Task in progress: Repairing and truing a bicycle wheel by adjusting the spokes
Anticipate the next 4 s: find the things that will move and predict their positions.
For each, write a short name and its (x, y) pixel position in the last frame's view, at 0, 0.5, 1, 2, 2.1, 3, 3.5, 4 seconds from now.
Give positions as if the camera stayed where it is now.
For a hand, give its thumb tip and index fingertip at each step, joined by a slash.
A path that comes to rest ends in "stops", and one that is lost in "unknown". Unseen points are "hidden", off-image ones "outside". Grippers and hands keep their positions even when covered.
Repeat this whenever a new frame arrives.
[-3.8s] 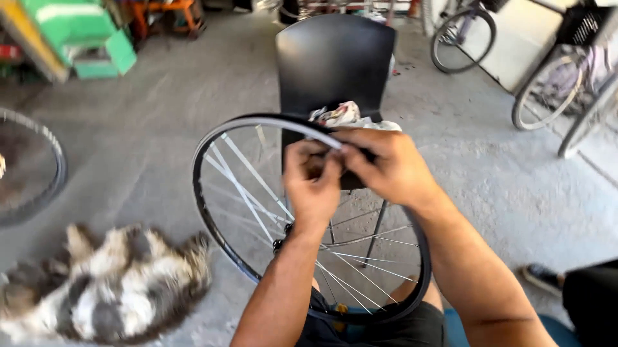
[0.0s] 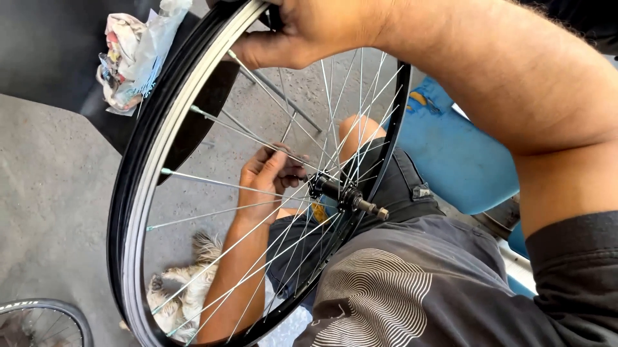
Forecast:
black and silver bicycle wheel: (275, 173) (269, 171) (260, 173) (250, 174) (244, 182) (211, 193) (231, 184) (232, 182)
thin silver spoke: (270, 147) (270, 147) (270, 158) (339, 200) (341, 207) (316, 155) (234, 131) (268, 110)
left hand: (280, 154)/(286, 154) (287, 159)/(287, 145) (273, 155)/(290, 161) (61, 263)/(64, 221) (115, 265)/(97, 211) (102, 184)/(66, 128) (124, 71)/(138, 91) (126, 74)/(136, 78)

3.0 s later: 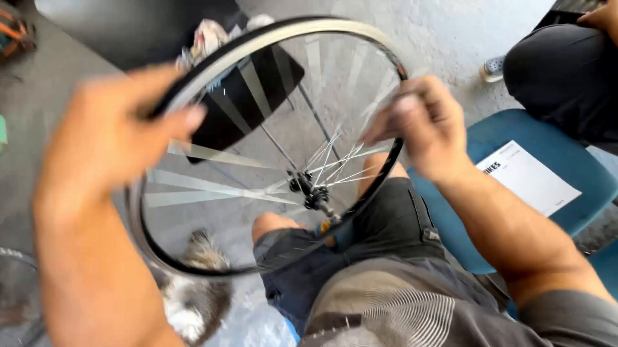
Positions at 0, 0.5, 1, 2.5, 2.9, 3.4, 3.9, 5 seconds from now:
black and silver bicycle wheel: (273, 149) (279, 158) (279, 158) (269, 160) (194, 177) (170, 179) (196, 163) (231, 179)
thin silver spoke: (362, 147) (294, 117) (325, 110) (252, 134) hidden hidden hidden (289, 144)
left hand: (200, 114)/(189, 68) (240, 43)/(241, 61) (240, 46)/(243, 52) (264, 146)/(289, 168) (150, 185)/(184, 202) (144, 191)/(171, 206) (182, 161)/(204, 180) (282, 155)/(304, 178)
right hand: (398, 100)/(394, 105) (291, 125)/(287, 95) (324, 115)/(321, 92) (292, 66)/(311, 47) (238, 78)/(235, 79) (246, 89)/(243, 85) (242, 88)/(243, 85) (320, 54)/(317, 49)

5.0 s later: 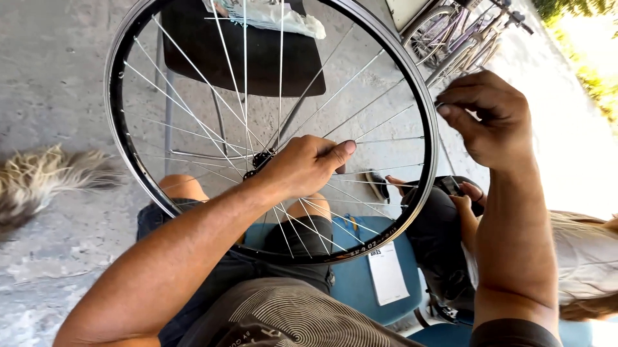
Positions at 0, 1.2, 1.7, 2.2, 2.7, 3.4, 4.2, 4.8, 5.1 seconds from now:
black and silver bicycle wheel: (270, 125) (266, 128) (264, 123) (262, 124) (261, 120) (268, 139) (271, 143) (269, 140) (267, 140)
thin silver spoke: (362, 142) (360, 145) (359, 142) (357, 142) (338, 107) hidden hidden hidden hidden
left hand: (353, 145)/(340, 175) (356, 152)/(328, 182) (354, 149)/(330, 182) (351, 149)/(328, 182) (352, 104)/(354, 90) (375, 73)/(372, 78) (364, 68)/(348, 64) (362, 71)/(356, 53) (359, 66)/(356, 53)
right hand: (439, 107)/(443, 103) (433, 113)/(434, 104) (430, 108)/(432, 100) (433, 108)/(428, 99) (386, 100)/(395, 65) (386, 110)/(394, 69) (379, 96)/(387, 54) (376, 99)/(385, 55) (376, 100)/(385, 57)

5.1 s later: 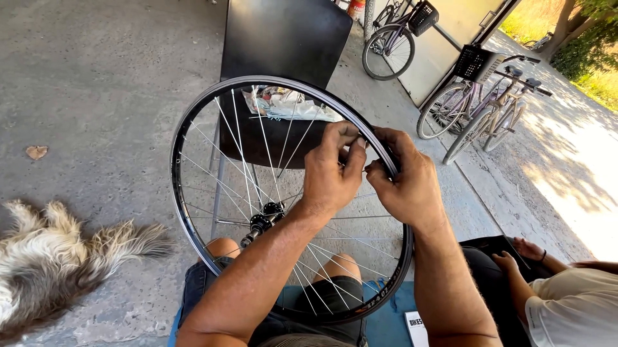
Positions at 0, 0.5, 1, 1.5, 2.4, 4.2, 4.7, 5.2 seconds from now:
black and silver bicycle wheel: (292, 200) (291, 203) (290, 202) (288, 199) (287, 197) hidden hidden (425, 199)
thin silver spoke: hidden hidden hidden hidden hidden (266, 109) (276, 108) (290, 107)
left hand: (357, 142)/(353, 134) (361, 145)/(354, 132) (359, 146)/(351, 133) (358, 145)/(352, 132) (359, 145)/(349, 132) (267, 114)/(269, 113) (256, 112)/(254, 117) (297, 123)/(293, 133)

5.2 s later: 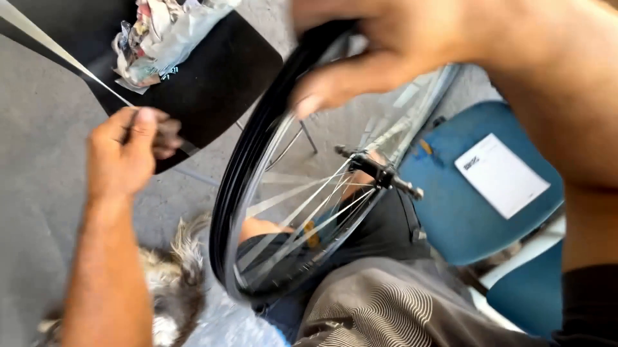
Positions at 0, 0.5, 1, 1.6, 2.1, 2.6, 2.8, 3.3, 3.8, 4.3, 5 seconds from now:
black and silver bicycle wheel: (333, 164) (353, 169) (358, 168) (272, 159) (299, 156) (275, 169) (274, 173) (272, 190) (258, 191) (251, 197) (232, 195)
thin silver spoke: (121, 99) (328, 154) (331, 168) (354, 175) (381, 183) (384, 153) (397, 129) (248, 142) (271, 109) (263, 152) (204, 175)
left hand: (150, 111)/(165, 119) (296, 129)/(294, 137) (313, 154)/(316, 151) (321, 150)/(329, 145) (284, 155)/(285, 149) (160, 199)/(140, 170) (144, 188)/(117, 137) (153, 66)/(188, 78) (159, 69)/(183, 84) (250, 129)/(235, 108) (216, 175)/(273, 191)
right hand: (310, 114)/(324, 50) (227, 256)/(265, 114) (236, 277)/(266, 133) (400, 237)/(367, 176) (385, 207)/(379, 194) (452, 138)/(429, 141) (447, 94)/(428, 101) (244, 153)/(233, 123) (281, 125)/(270, 99) (266, 155)/(272, 146) (220, 48)/(225, 28)

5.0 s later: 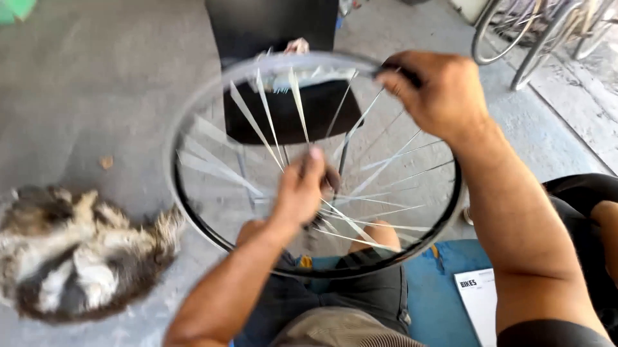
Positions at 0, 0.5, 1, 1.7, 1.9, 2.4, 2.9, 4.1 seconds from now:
black and silver bicycle wheel: (317, 166) (228, 153) (214, 146) (227, 151) (229, 151) (225, 160) (229, 172) (222, 172)
thin silver spoke: (304, 145) (217, 128) (197, 128) (242, 131) (257, 132) (300, 135) (313, 148) (313, 157)
left hand: (313, 149)/(338, 184) (219, 147)/(231, 175) (201, 145)/(213, 170) (232, 138)/(237, 169) (250, 141)/(257, 174) (290, 163)/(290, 191) (301, 180)/(301, 205) (298, 188)/(296, 213)
right hand: (381, 77)/(387, 70) (298, 103)/(303, 101) (295, 102)/(305, 99) (302, 85)/(303, 82) (308, 56)/(309, 52) (328, 79)/(324, 67) (355, 90)/(350, 77) (356, 99)/(350, 86)

